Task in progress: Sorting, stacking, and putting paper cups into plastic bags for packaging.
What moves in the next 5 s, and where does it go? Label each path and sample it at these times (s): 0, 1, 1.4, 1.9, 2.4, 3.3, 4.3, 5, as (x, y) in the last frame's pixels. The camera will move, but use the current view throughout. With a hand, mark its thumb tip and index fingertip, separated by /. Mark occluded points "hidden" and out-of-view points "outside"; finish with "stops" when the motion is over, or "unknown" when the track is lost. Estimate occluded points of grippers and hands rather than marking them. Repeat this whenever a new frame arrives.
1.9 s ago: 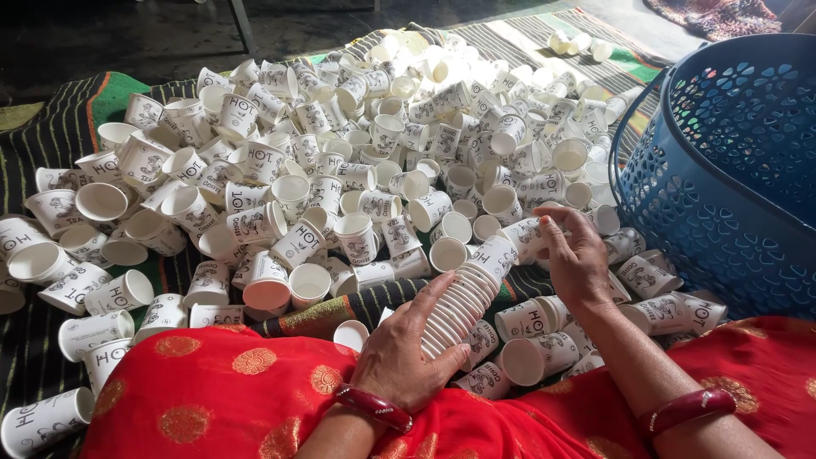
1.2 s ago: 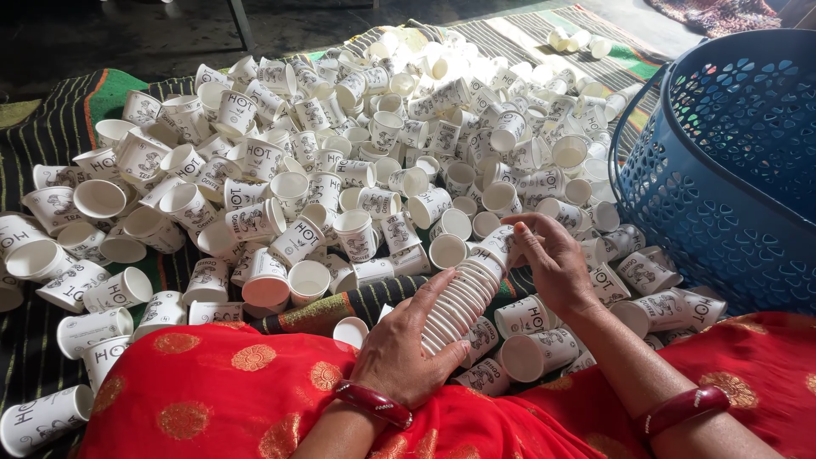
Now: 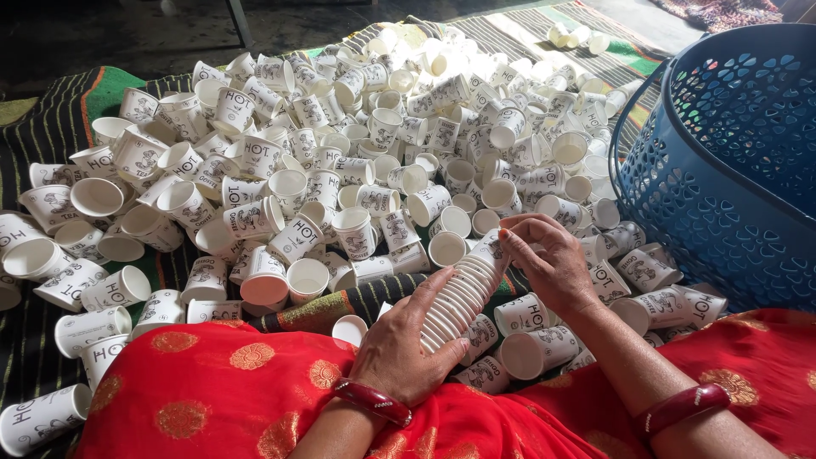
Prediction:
white printed paper cup: hidden hidden hidden (540, 233) (553, 212) (536, 221) (503, 240) hidden
right hand: (504, 236)/(501, 235) (529, 239)/(556, 184) (550, 250)/(552, 191) (555, 250)/(537, 210) (540, 214)/(574, 191) (556, 207)/(542, 202) (532, 215)/(506, 221) (497, 277)/(522, 221)

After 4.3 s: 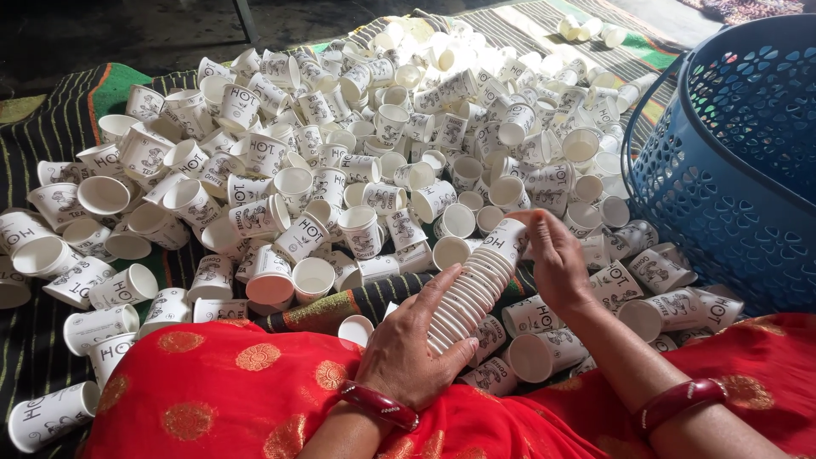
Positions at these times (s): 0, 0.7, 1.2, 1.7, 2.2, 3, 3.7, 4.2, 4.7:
stack of nested paper cups: (473, 291) (473, 287) (473, 291) (473, 291) (472, 293) (470, 294) (468, 283) (470, 280) (469, 275)
white printed paper cup: hidden hidden hidden (559, 212) (567, 209) (521, 226) (499, 226) hidden hidden
right hand: (535, 215)/(509, 220) (500, 277)/(526, 221) (516, 275)/(530, 229) (549, 229)/(580, 207) (578, 214)/(586, 194) (530, 229)/(531, 218) (528, 221)/(520, 231) (512, 260)/(517, 218) (506, 277)/(518, 247)

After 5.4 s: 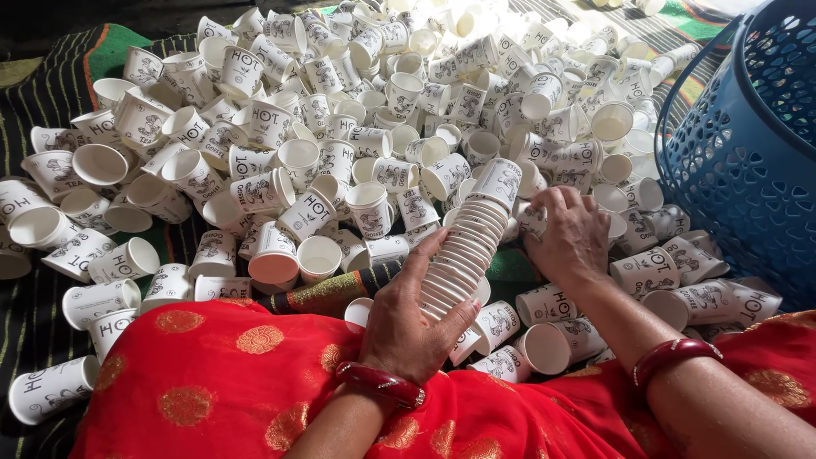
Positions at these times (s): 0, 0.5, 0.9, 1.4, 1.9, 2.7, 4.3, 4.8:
stack of nested paper cups: (469, 242) (446, 241) (452, 245) (473, 265) (477, 270) (473, 272) (445, 284) (443, 286)
white printed paper cup: (533, 221) (551, 201) (562, 184) (553, 190) (550, 190) (516, 196) hidden hidden
left hand: (473, 302)/(441, 227) (455, 275)/(427, 220) (449, 277)/(431, 225) (448, 296)/(460, 249) (438, 269)/(474, 254) (451, 288)/(454, 233) (441, 277)/(444, 228) (436, 282)/(438, 226)
right hand: (525, 240)/(537, 203) (534, 207)/(562, 171) (575, 175)/(572, 174) (576, 173)/(562, 175) (575, 171)/(553, 175) (535, 185)/(519, 191) unknown

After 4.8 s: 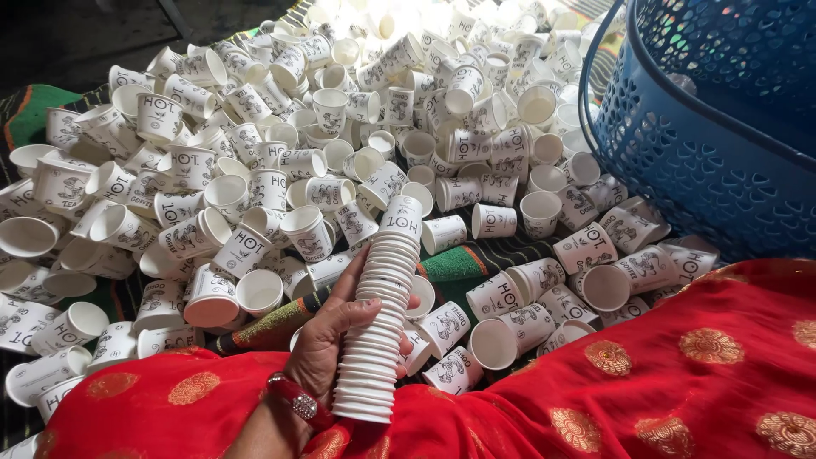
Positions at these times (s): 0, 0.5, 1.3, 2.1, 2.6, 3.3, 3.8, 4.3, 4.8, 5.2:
stack of nested paper cups: (384, 306) (383, 299) (383, 292) (385, 295) (406, 318) (399, 320) (400, 318) (405, 324) (404, 324) (398, 328)
clear plastic sleeve bag: hidden hidden (489, 213) (497, 168) (498, 166) (445, 193) (444, 205) (429, 207) (430, 202) (410, 204)
left hand: (369, 306)/(374, 245) (371, 302)/(375, 235) (374, 291)/(366, 230) (377, 296)/(376, 235) (402, 307)/(404, 256) (397, 306)/(400, 249) (396, 304)/(391, 247) (364, 216)/(364, 223) (405, 197)/(397, 209) (380, 223)/(381, 227)

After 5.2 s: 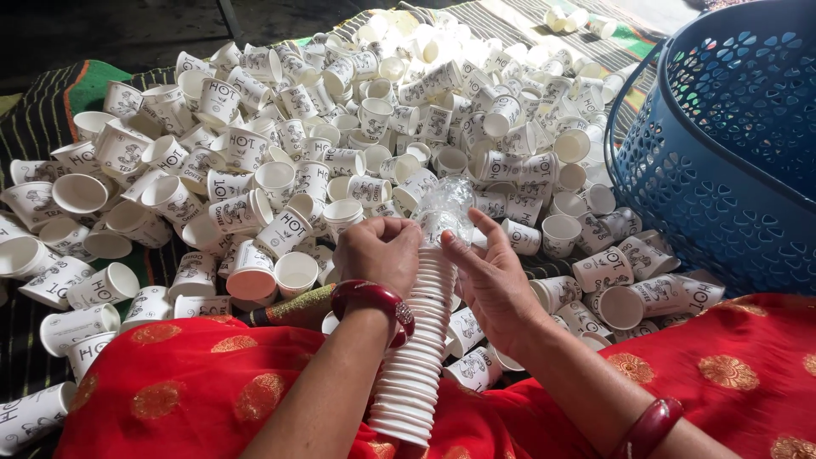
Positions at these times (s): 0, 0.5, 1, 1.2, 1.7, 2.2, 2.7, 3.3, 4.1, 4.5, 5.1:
stack of nested paper cups: (420, 331) (411, 339) (419, 304) (416, 321) (381, 319) (359, 304) (386, 303) (398, 294) (389, 290) (383, 290) (400, 272)
clear plastic sleeve bag: (445, 213) (422, 225) (430, 160) (429, 176) (383, 221) (314, 192) (351, 210) (367, 233) (370, 237) (367, 245) (392, 241)
left hand: (415, 227)/(414, 232) (399, 254)/(396, 258) (403, 226)/(399, 218) (403, 235)/(397, 237) (412, 251)/(358, 231) (347, 202)/(304, 206) (384, 213)/(347, 228) (389, 217)/(357, 236) (394, 220)/(366, 259) (380, 187)/(350, 209) (426, 257)/(418, 275)
right hand: (448, 239)/(463, 213) (448, 251)/(426, 253) (439, 223)/(436, 185) (433, 250)/(439, 201) (371, 357)/(410, 269) (387, 380)/(379, 340) (413, 314)/(407, 303) (461, 307)/(413, 302) (423, 321)/(411, 273) (414, 330)/(409, 275) (424, 323)/(444, 260)

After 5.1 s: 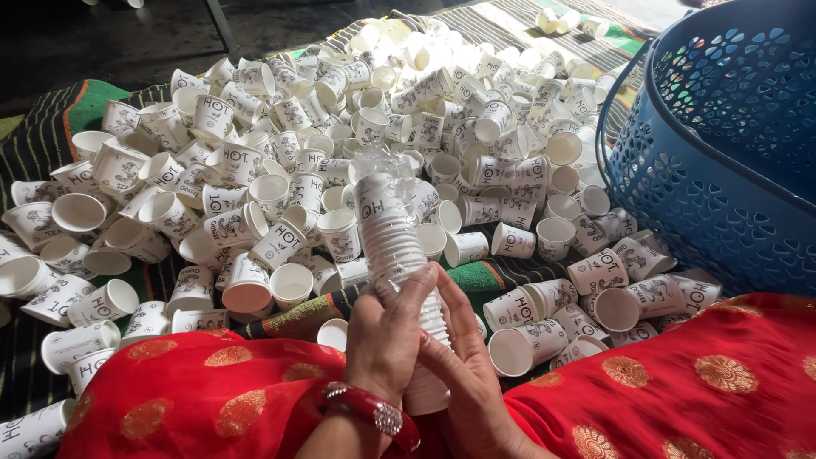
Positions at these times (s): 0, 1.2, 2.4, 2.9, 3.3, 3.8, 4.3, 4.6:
stack of nested paper cups: (400, 283) (386, 278) (366, 243) (388, 242) (391, 226) (364, 229) (389, 220) (431, 222)
clear plastic sleeve bag: (391, 252) (376, 257) (354, 223) (382, 216) (386, 205) (350, 208) (383, 201) (433, 214)
left hand: (426, 268)/(418, 286) (411, 248)/(388, 269) (349, 274)/(376, 276) (363, 283)/(380, 288) (365, 283)/(387, 284) (368, 301)/(376, 297) (362, 301)/(361, 307) (359, 298)/(354, 305)
right hand: (425, 335)/(444, 269) (444, 310)/(430, 306) (446, 300)/(447, 313) (443, 303)/(446, 313) (442, 301)/(449, 309) (444, 298)/(451, 300) (443, 300)/(441, 303) (424, 321)/(419, 306)

